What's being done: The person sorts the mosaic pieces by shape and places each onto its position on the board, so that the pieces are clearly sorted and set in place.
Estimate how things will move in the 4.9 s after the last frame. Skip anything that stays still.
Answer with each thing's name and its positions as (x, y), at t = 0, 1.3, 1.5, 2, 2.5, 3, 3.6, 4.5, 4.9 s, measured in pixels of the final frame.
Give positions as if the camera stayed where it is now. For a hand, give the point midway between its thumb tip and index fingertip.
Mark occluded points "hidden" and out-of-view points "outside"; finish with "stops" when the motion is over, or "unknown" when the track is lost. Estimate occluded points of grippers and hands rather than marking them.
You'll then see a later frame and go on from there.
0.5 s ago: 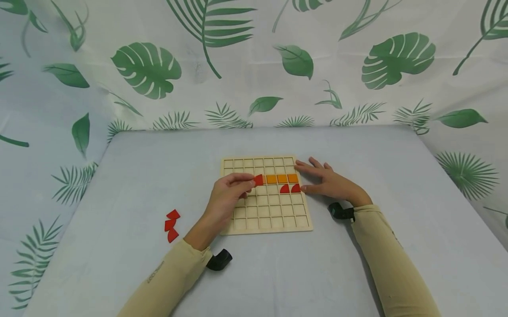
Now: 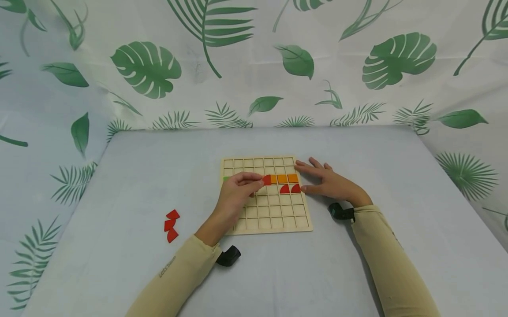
red quarter-circle mosaic piece: (268, 180) (274, 189) stops
left hand: (272, 180) (280, 187) (280, 188) (283, 189) (280, 192) (275, 189) (273, 175) (239, 169) (225, 172)

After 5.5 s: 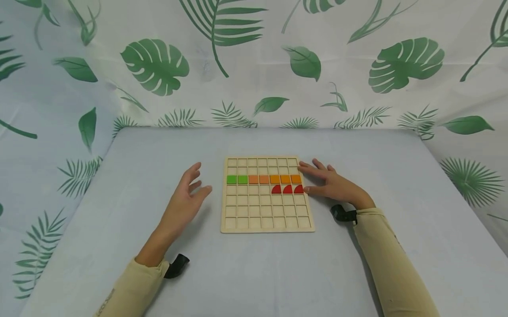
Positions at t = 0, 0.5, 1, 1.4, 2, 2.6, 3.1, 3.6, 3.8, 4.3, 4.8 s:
red quarter-circle mosaic piece: (177, 211) (177, 211) (177, 209) (176, 208) (174, 205) (171, 197) (171, 192) (187, 191) (191, 189) (199, 188) (208, 181)
left hand: (214, 173) (201, 192) (187, 209) (189, 209) (184, 207) (187, 202) (186, 195) (194, 188) (199, 187) (207, 189) (216, 181)

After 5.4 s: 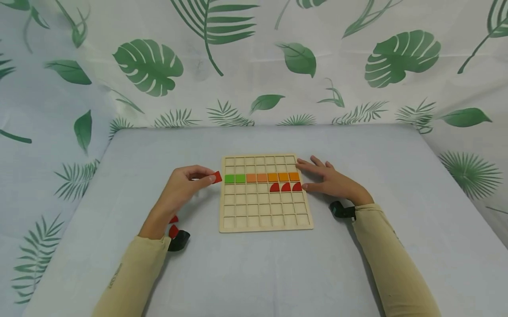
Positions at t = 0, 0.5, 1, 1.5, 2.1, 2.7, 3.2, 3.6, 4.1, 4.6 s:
red quarter-circle mosaic piece: (217, 177) (226, 171) (228, 153) (233, 147) (247, 159) (255, 168) (258, 175) (261, 180) (262, 185) (264, 186)
left hand: (223, 176) (232, 171) (234, 153) (239, 147) (254, 159) (262, 168) (265, 174) (266, 179) (267, 184) (270, 185)

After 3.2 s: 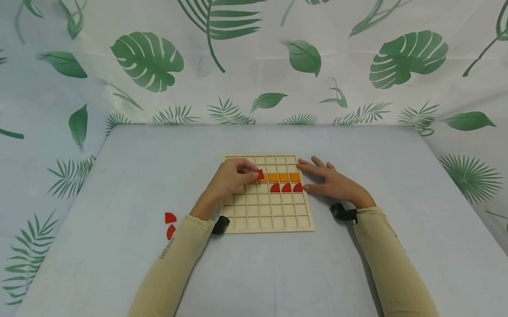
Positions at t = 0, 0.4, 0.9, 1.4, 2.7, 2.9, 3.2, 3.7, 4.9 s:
red quarter-circle mosaic piece: (260, 175) (262, 180) (263, 185) stops
left hand: (266, 174) (268, 180) (268, 184) (271, 186) (271, 187) (272, 186) (275, 179) (271, 168) (202, 186)

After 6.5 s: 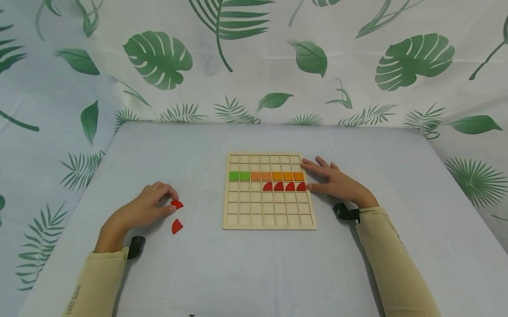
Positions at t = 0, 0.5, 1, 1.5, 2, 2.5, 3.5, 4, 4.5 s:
red quarter-circle mosaic piece: (176, 204) (173, 201) (174, 197) (172, 192) (174, 189) (180, 174) (193, 134) (214, 141) (228, 147)
left hand: (185, 206) (181, 202) (180, 198) (181, 191) (182, 191) (188, 175) (201, 133) (221, 142) (236, 149)

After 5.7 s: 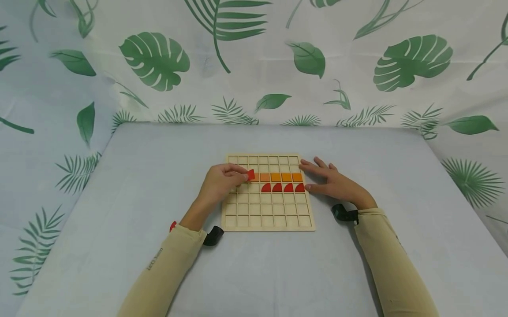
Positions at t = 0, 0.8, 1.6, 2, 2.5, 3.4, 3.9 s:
red quarter-circle mosaic piece: (251, 175) (255, 184) (256, 188) stops
left hand: (256, 175) (260, 184) (263, 186) (263, 186) (262, 185) (249, 174) (216, 181)

